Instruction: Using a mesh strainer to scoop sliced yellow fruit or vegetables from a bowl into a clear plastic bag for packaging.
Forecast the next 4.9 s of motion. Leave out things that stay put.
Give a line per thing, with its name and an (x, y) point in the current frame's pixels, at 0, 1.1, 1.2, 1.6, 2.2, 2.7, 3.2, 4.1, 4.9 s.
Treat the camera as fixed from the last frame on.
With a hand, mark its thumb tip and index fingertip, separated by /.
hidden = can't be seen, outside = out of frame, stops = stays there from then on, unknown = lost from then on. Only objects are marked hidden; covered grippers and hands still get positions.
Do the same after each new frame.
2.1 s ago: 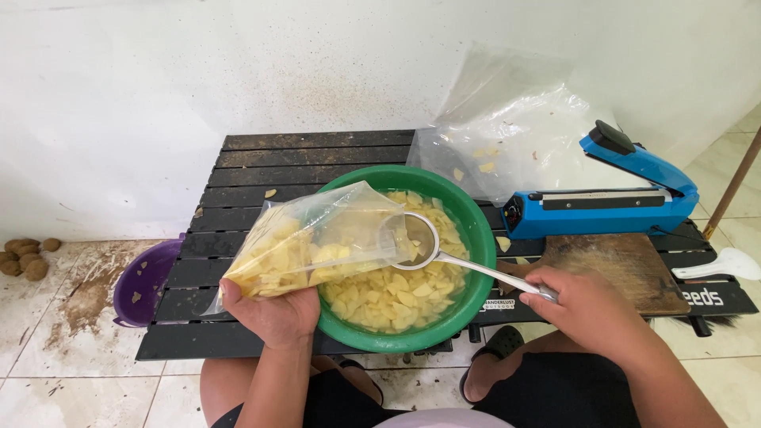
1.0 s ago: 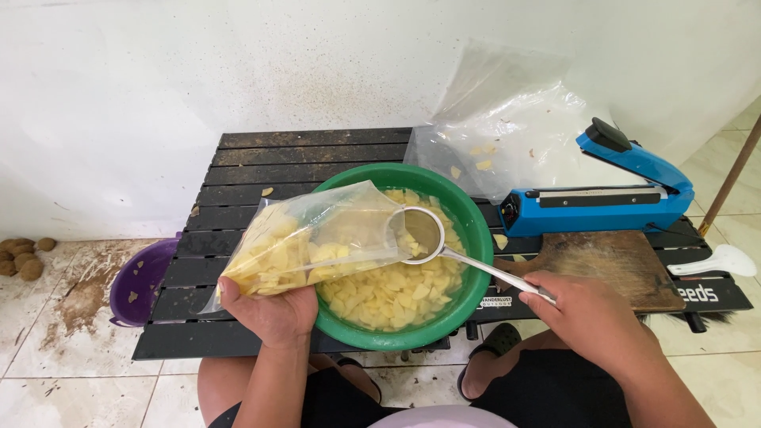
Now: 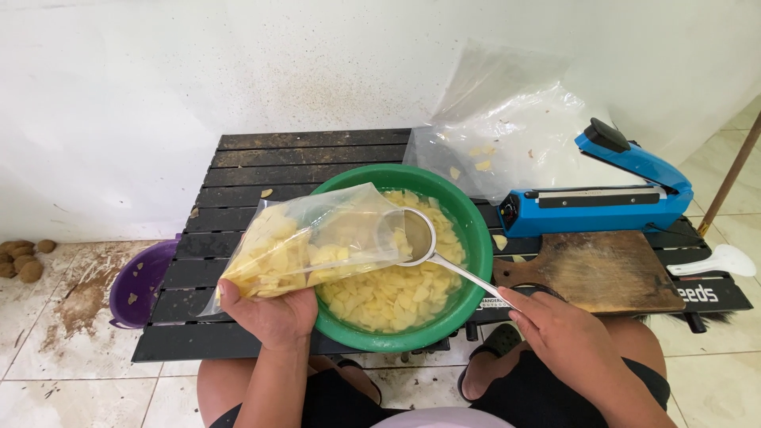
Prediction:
metal mesh strainer: (430, 254) (445, 242) (446, 238) (441, 253) (446, 250) (435, 262) (442, 244) (443, 244) (452, 214)
right hand: (515, 318)/(500, 286) (529, 310)/(522, 282) (529, 309)/(523, 280) (525, 314)/(513, 287) (526, 311)/(518, 286) (522, 314)/(516, 293) (528, 308)/(523, 284) (527, 308)/(524, 281) (523, 284)/(519, 259)

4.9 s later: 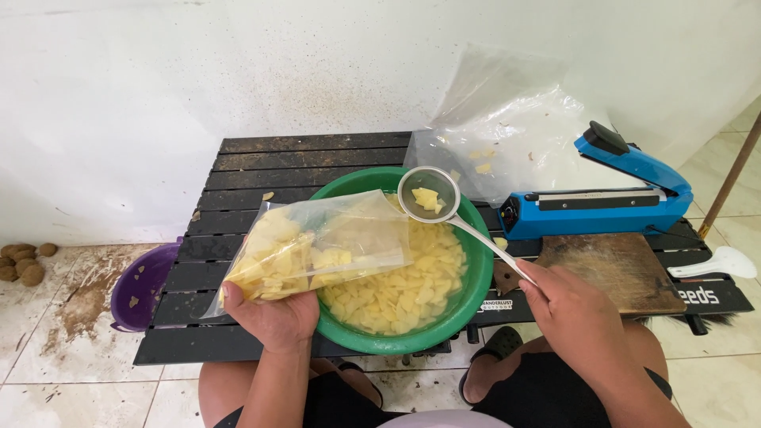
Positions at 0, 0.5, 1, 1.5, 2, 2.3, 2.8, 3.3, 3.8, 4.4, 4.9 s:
metal mesh strainer: (453, 218) (455, 199) (441, 222) (453, 209) (462, 182) (447, 208) (447, 189) (428, 238) (455, 199) (447, 191) (444, 244)
right hand: (524, 287)/(520, 262) (535, 288)/(526, 258) (515, 285)/(506, 264) (526, 276)/(522, 253) (543, 267)/(541, 239) (517, 269)/(514, 249) (526, 267)/(524, 241) (513, 294)/(506, 272) (521, 264)/(521, 243) (523, 269)/(520, 242) (532, 310)/(524, 287)

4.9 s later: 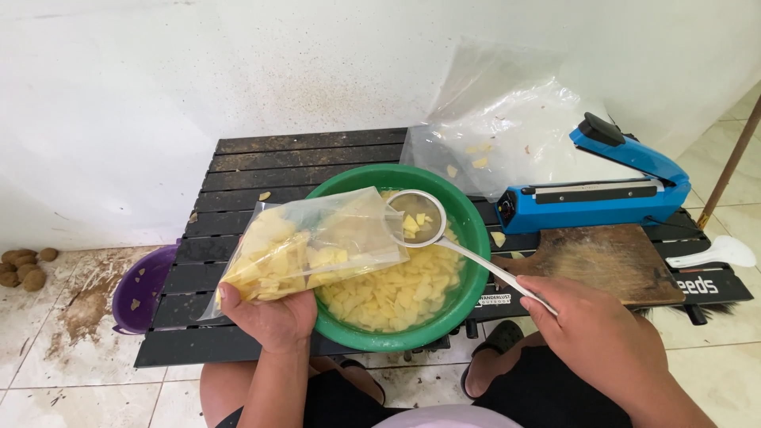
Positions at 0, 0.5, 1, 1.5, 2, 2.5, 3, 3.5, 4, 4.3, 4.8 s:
metal mesh strainer: (440, 239) (431, 252) (442, 240) (457, 232) (449, 235) (446, 235) (444, 233) (446, 231) (450, 237) (477, 223) (385, 247)
right hand: (528, 303)/(520, 280) (517, 305)/(504, 284) (529, 295)/(523, 276) (540, 296)/(534, 277) (532, 302)/(529, 278) (523, 309)/(521, 285) (523, 308)/(521, 284) (524, 307)/(522, 282) (534, 307)/(531, 285) (593, 307)/(586, 275) (507, 297)/(491, 278)

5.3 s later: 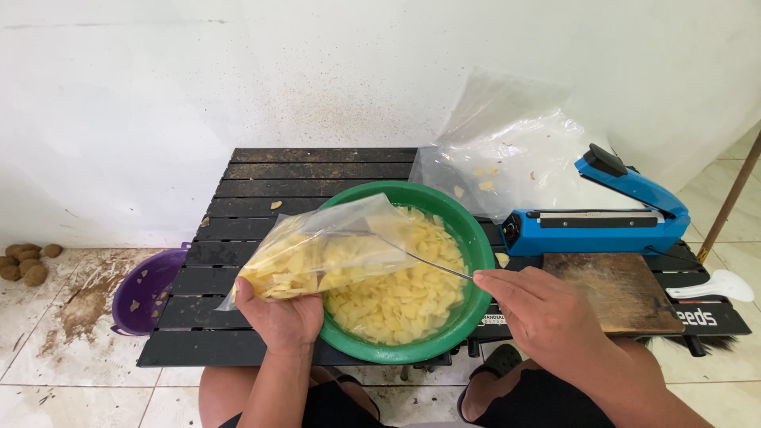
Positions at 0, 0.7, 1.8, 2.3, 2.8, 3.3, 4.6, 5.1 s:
metal mesh strainer: (388, 243) (484, 217) (437, 245) stops
clear plastic bag of yellow slices: (319, 248) (317, 243) (416, 230) (421, 162) (450, 177) (509, 164) (622, 217) (598, 236)
left hand: (240, 278)/(276, 232) (236, 272)/(273, 225) (313, 263)/(369, 225) (361, 255)/(347, 230) (404, 173)/(386, 162) (458, 151)/(444, 151) (586, 187)/(592, 180) (549, 231)/(548, 216)
right hand: (496, 293)/(478, 276) (588, 302)/(580, 284) (478, 192)/(461, 199) (466, 101)/(458, 114) (516, 93)/(501, 112) (601, 104)/(584, 114) (722, 190)/(711, 186) (619, 245)/(622, 242)

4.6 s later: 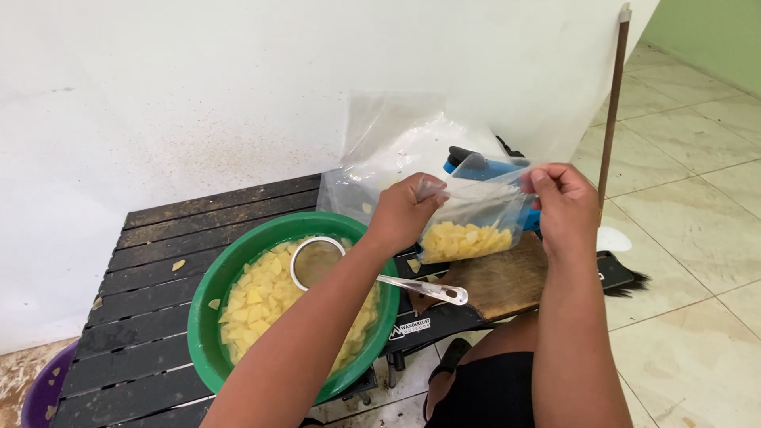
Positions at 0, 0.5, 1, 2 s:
clear plastic bag of yellow slices: (473, 214) (472, 231) (470, 230) (497, 200)
left hand: (438, 193)/(443, 185) (429, 237)/(429, 222) (426, 245)/(419, 236) (454, 212)/(451, 207)
right hand: (538, 174)/(529, 172) (490, 235)/(494, 231) (494, 238)/(494, 228) (553, 197)/(543, 199)

